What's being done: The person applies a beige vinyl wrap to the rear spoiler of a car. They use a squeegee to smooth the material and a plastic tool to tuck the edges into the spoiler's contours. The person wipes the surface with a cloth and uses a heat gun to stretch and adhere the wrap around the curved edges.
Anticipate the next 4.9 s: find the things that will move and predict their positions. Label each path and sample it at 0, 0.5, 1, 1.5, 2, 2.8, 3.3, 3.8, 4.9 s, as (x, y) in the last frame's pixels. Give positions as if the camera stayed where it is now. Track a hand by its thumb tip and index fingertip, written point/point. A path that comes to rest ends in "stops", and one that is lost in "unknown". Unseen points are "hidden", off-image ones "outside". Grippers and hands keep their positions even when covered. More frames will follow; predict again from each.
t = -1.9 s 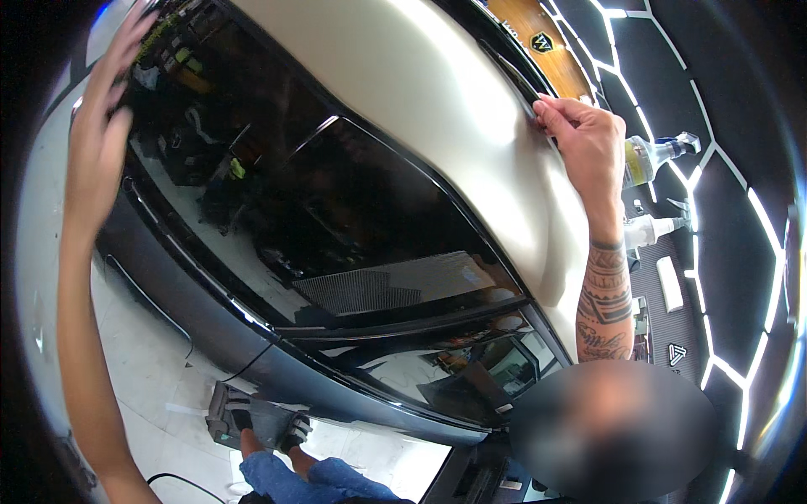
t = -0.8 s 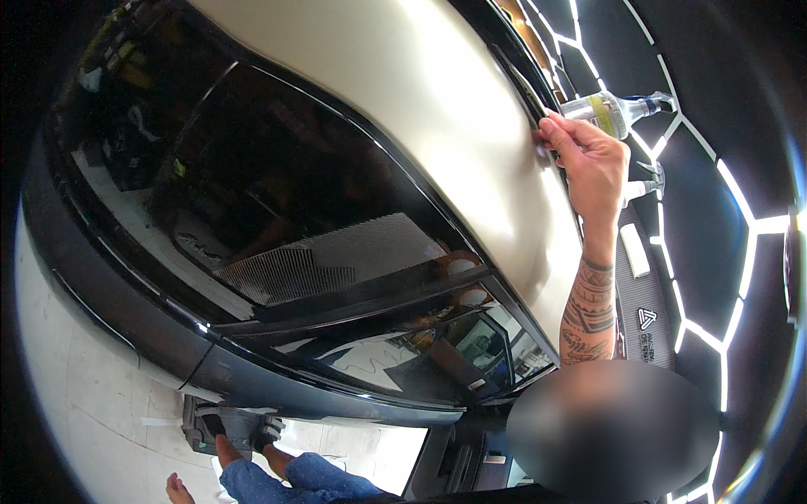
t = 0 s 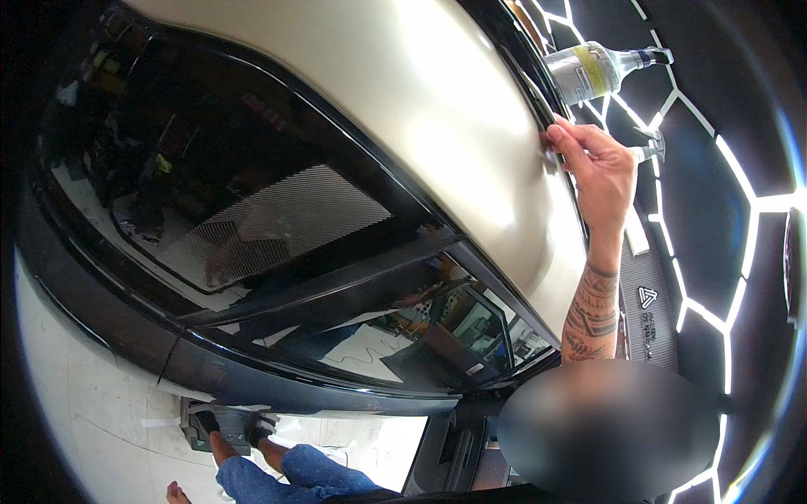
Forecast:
slim metal utility knife: (532, 91) (545, 118) (559, 144) (565, 167) (557, 153) (569, 166) (577, 183) (582, 198) (590, 222)
left hand: (173, 485)/(167, 478) (175, 488)/(169, 481) (176, 491)/(173, 487) (170, 488)/(166, 483) (490, 78)/(529, 82) (545, 59)/(571, 34) (538, 51)/(561, 26) (544, 54)/(570, 34) outside
right hand: (552, 130)/(555, 117) (562, 155)/(564, 144) (571, 179)/(573, 167) (575, 199)/(577, 188) (574, 182)/(568, 181) (585, 194)/(584, 182) (591, 210)/(588, 201) (594, 225)/(592, 215) (599, 247)/(598, 238)

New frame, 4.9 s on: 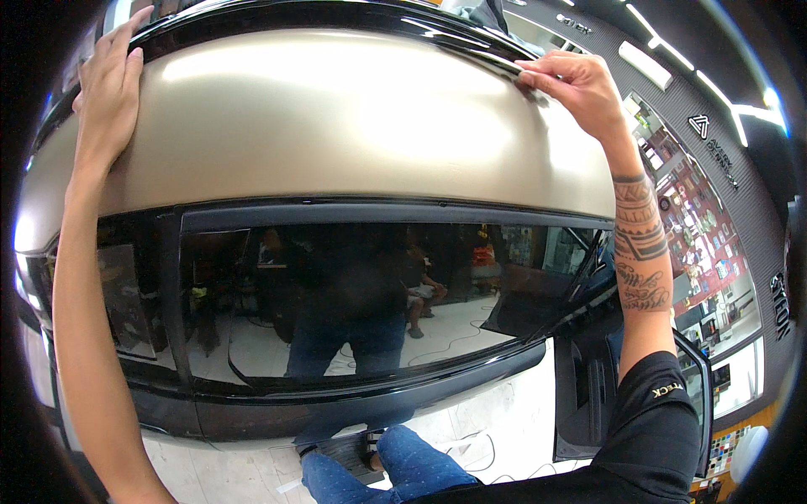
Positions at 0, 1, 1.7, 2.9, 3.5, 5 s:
slim metal utility knife: (484, 57) (526, 62) (546, 74) (587, 89) (581, 83) (617, 124)
left hand: (129, 53)/(144, 14) outside outside (604, 226)/(622, 222) (614, 234)/(623, 228) (616, 230)/(624, 224)
right hand: (527, 76)/(517, 67) (559, 75)/(554, 80) (580, 93)/(572, 86) (609, 103)/(603, 103) (599, 95)/(594, 93) (629, 135)/(626, 130)

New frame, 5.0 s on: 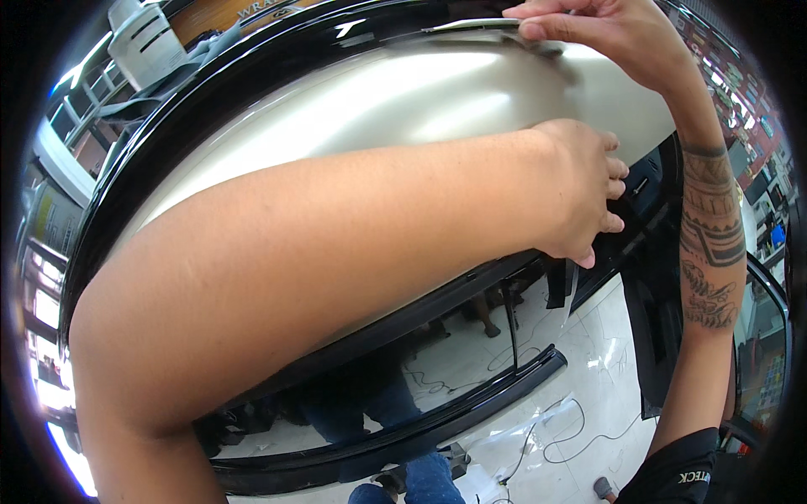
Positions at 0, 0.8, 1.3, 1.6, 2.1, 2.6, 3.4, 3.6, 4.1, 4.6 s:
slim metal utility knife: (477, 25) (525, 30) (553, 39) (545, 37) (569, 33) (581, 30) (600, 33) (602, 33) (612, 39) (630, 45)
left hand: (587, 259)/(615, 220) (592, 237)/(618, 205) (596, 233)/(627, 207) (580, 255)/(613, 222) (565, 285)/(595, 243) (534, 306)/(582, 263) (517, 331)/(575, 280) (508, 335)/(565, 283) (494, 334)/(551, 286) (471, 332)/(540, 286)
right hand: (524, 30)/(512, 20) (569, 43)/(558, 31) (588, 51)/(575, 41) (586, 49)/(575, 42) (601, 48)/(594, 42) (613, 47)/(605, 35) (630, 49)/(620, 38) (631, 51)/(621, 39) (639, 53)/(633, 44) (654, 60)/(648, 54)

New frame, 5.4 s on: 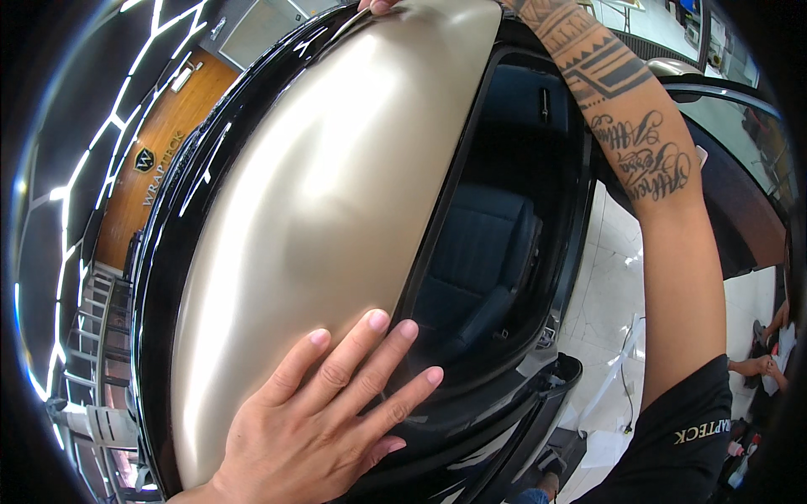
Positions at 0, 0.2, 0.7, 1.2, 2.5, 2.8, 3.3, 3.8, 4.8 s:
slim metal utility knife: (348, 26) (350, 31) (374, 23) (381, 22) (421, 10) (417, 10) outside (415, 15) (408, 12)
right hand: (377, 11)/(371, 9) (380, 16)/(375, 12) (401, 11)/(393, 7) (410, 10)/(401, 8) (444, 4)/(442, 1) outside outside/(452, 10) (418, 35)/(414, 33) (410, 34)/(414, 36)

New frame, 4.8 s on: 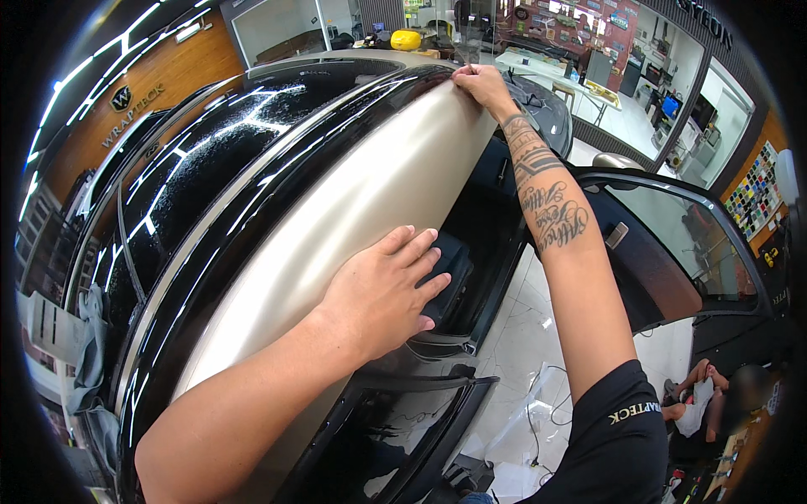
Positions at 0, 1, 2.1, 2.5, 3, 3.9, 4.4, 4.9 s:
slim metal utility knife: (459, 60) (455, 59) (462, 52) (458, 52) (464, 59) (546, 437) outside outside
strip of clear excess film: hidden hidden hidden hidden hidden (420, 361) (247, 494) outside
right hand: (452, 77)/(452, 79) (450, 75)/(454, 77) (457, 76)/(459, 78) (452, 78)/(457, 80) (455, 83)/(457, 86) (482, 482)/(478, 475) outside outside

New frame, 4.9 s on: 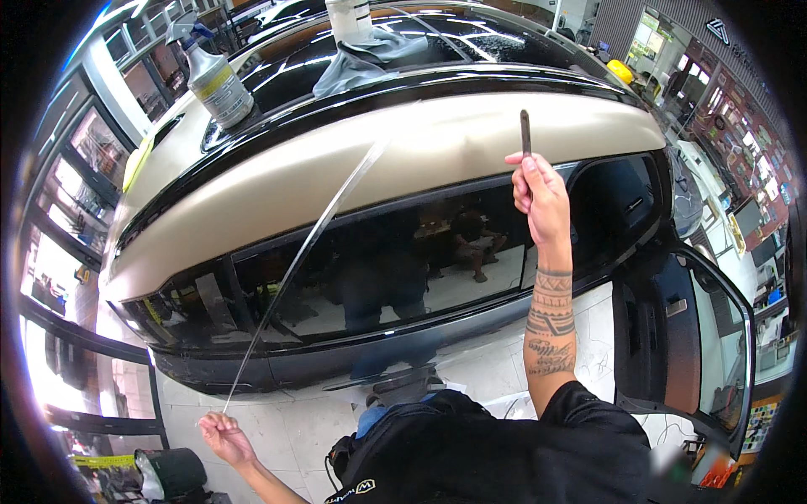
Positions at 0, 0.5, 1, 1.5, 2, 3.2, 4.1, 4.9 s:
slim metal utility knife: (526, 137) (511, 119) (386, 85) (273, 78) (234, 112) (216, 122) (123, 229) (115, 235)
strip of clear excess film: (296, 262) (234, 287) (203, 335) (226, 299) (235, 292) (186, 339) (119, 262) (104, 265)
left hand: (199, 423)/(212, 428) (174, 491)/(182, 493) outside (179, 241)/(169, 234) (185, 228)/(181, 226) (134, 312)/(129, 316) (113, 359)/(114, 359) (123, 253)/(122, 256)
right hand: (527, 160)/(509, 161) (511, 143)/(491, 150) (394, 111)/(379, 126) (280, 103)/(274, 100) (248, 124)/(250, 124) (222, 128)/(232, 125) (131, 234)/(134, 220) (124, 245)/(129, 226)

